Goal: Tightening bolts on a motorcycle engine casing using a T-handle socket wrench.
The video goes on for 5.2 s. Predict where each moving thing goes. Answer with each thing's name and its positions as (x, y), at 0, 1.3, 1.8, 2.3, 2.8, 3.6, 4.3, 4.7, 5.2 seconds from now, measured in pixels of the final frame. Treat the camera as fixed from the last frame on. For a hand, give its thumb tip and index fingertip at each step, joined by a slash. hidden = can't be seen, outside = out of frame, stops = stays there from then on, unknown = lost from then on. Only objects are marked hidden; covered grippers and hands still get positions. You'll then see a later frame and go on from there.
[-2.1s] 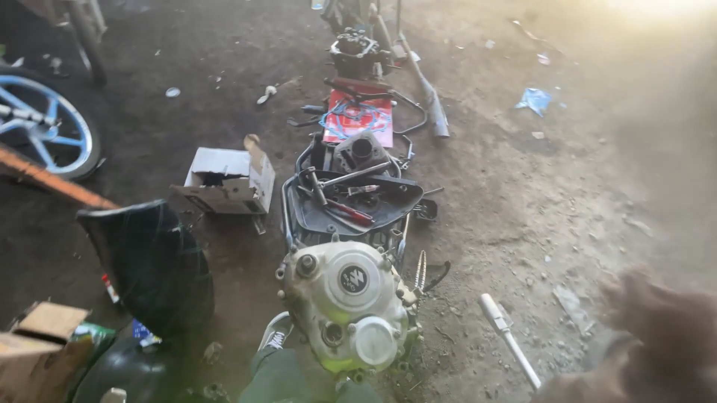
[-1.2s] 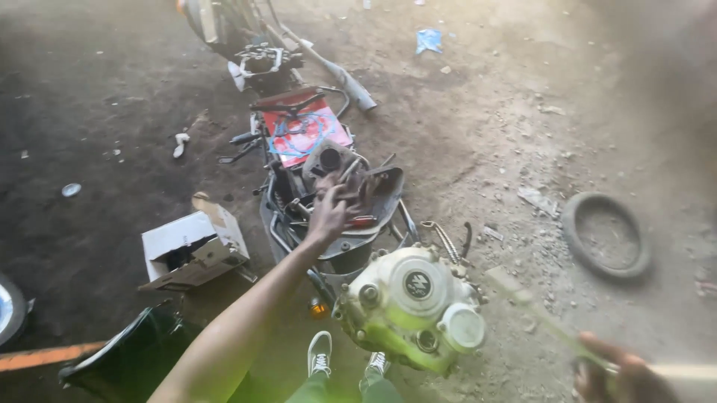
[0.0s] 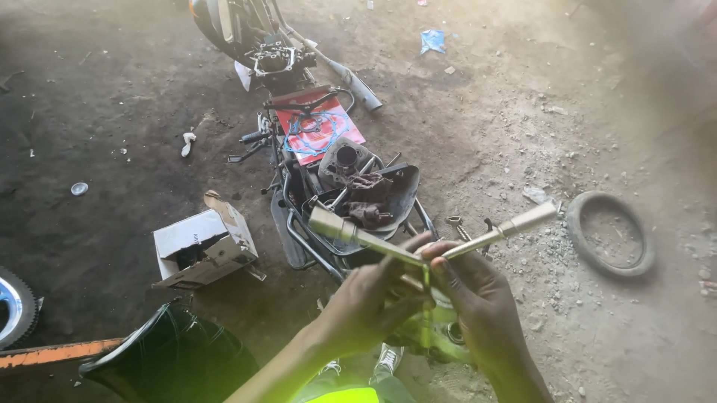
three-way T-handle socket wrench: (428, 264) (423, 221) (434, 235) (431, 228) (435, 229) (431, 236) (428, 231) (430, 229) (433, 227)
left hand: (426, 287)/(430, 229) (415, 233)/(424, 230) (419, 243)/(426, 239) (422, 246)/(438, 234) (414, 240)/(429, 229) (423, 243)/(425, 243) (417, 241)/(424, 238) (417, 248)/(425, 241) (419, 247)/(423, 238)
right hand: (432, 268)/(421, 259) (484, 205)/(467, 198) (442, 217)/(437, 228) (459, 261)/(456, 267) (449, 236)/(468, 250) (420, 221)/(431, 222) (439, 230)/(447, 230) (427, 228)/(423, 226) (456, 226)/(460, 221)

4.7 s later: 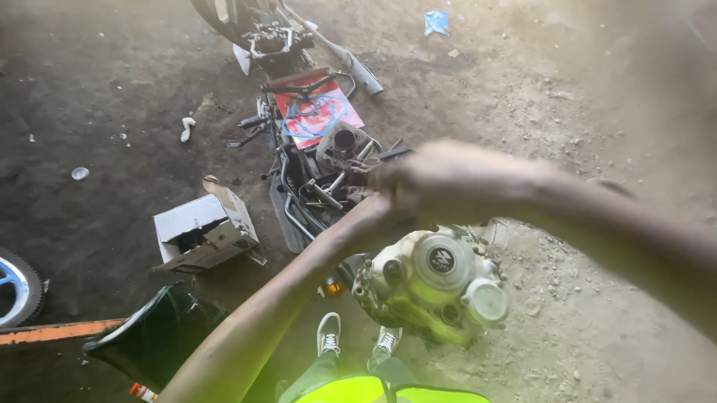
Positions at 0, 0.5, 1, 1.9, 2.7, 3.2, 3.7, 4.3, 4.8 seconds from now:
three-way T-handle socket wrench: (427, 214) (430, 212) (422, 207) (452, 212) (516, 348) (520, 357) (528, 355) (543, 382) (507, 373)
left hand: (414, 233)/(422, 227) (416, 232)/(421, 224) (406, 228)/(409, 230) (422, 306)/(394, 225) (504, 356)/(509, 352) (502, 364)/(511, 362) (511, 369)/(512, 365) (506, 360)/(502, 361) (494, 359)/(491, 359)
right hand: (421, 210)/(418, 210) (452, 210)/(457, 206) (423, 220)/(419, 233) (462, 227)/(460, 229) (522, 357)/(522, 354) (540, 367)/(532, 369) (538, 387)/(575, 392) outside outside

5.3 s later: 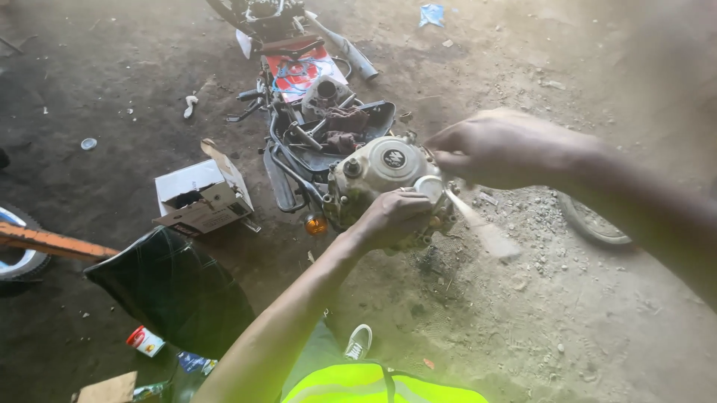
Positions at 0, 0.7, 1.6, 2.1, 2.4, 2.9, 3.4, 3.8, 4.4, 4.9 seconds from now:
three-way T-handle socket wrench: (448, 190) (449, 191) (422, 200) (454, 195) (453, 191) (413, 193) (444, 203) (435, 191) (440, 189) (450, 192)
left hand: (430, 218)/(431, 220) (427, 221)/(435, 215) (435, 220)/(433, 223) (432, 218)/(436, 217) (433, 217)/(435, 217) (425, 215)/(434, 220) (427, 221)/(432, 220) (441, 221)/(447, 207) (443, 220)/(442, 208) (434, 222)/(435, 217)
right hand: (444, 172)/(455, 180) (430, 177)/(458, 189) (426, 197)/(451, 212) (449, 211)/(474, 213) (459, 203)/(484, 210) (441, 217)/(461, 227) (454, 197)/(434, 188) (434, 203)/(451, 200) (426, 197)/(444, 204) (425, 188)/(439, 207)

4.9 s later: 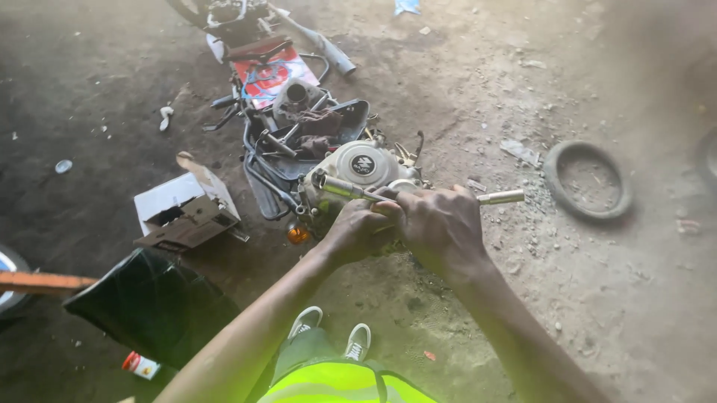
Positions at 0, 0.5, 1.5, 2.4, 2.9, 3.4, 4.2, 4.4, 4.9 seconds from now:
three-way T-handle socket wrench: (409, 203) (402, 210) (402, 219) (402, 222) (410, 215) (351, 102) (321, 111) stops
left hand: (399, 233)/(400, 227) (395, 232)/(393, 234) (404, 235)/(401, 214) (387, 229)/(404, 184) (379, 235)/(389, 168) (329, 186)/(309, 140) (324, 165)/(311, 148) (322, 168)/(317, 149) (317, 164)/(313, 147)
right hand: (379, 205)/(399, 220) (399, 200)/(408, 211) (381, 229)/(405, 234) (396, 207)/(402, 216) (396, 202)/(412, 211) (340, 117)/(343, 114) (303, 120)/(306, 126) (306, 127)/(309, 131) (296, 127)/(298, 128)

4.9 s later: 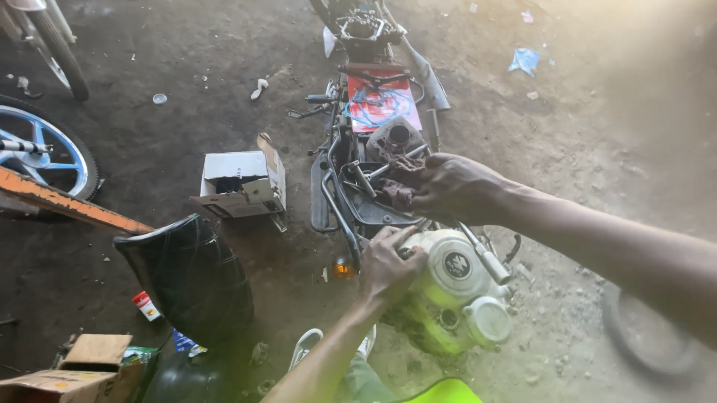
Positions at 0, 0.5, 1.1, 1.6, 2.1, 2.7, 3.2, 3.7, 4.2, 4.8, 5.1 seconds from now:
three-way T-handle socket wrench: (450, 207) (437, 201) (448, 205) (446, 212) (447, 205) (440, 212) (455, 209) (524, 198) (495, 200) (500, 205) (502, 204)
left hand: (422, 253)/(421, 228) (427, 255)/(417, 232) (411, 256)/(405, 211) (413, 255)/(411, 213) (418, 253)/(418, 223) (415, 255)/(412, 230) (420, 249)/(416, 223) (430, 219)/(444, 202) (492, 220)/(490, 217) (488, 221)/(484, 214) (484, 223)/(482, 216)
right hand: (417, 207)/(419, 208) (425, 189)/(426, 192) (434, 215)/(436, 217) (433, 214)/(424, 217) (434, 205)/(432, 217) (406, 200)/(417, 198) (427, 201)/(436, 198) (513, 211)/(511, 210) (496, 211)/(495, 209) (499, 214)/(497, 211) (505, 211)/(506, 213)

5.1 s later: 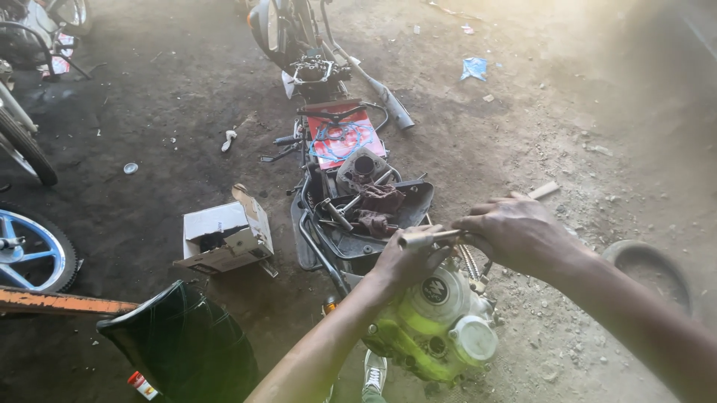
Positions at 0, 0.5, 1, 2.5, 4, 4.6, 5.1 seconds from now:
three-way T-handle socket wrench: (462, 232) (472, 223) (475, 244) (473, 239) (472, 235) (478, 234) (509, 268)
left hand: (451, 252)/(448, 245) (459, 247)/(466, 238) (460, 248)/(460, 246) (459, 257)/(459, 255) (463, 261)/(461, 259) (461, 266)/(469, 261) (499, 291)/(502, 289)
right hand: (464, 240)/(467, 240) (424, 230)/(439, 260) (441, 222)/(473, 242) (451, 223)/(484, 246) (458, 215)/(478, 237) (482, 254)/(473, 230) (511, 278)/(514, 274)

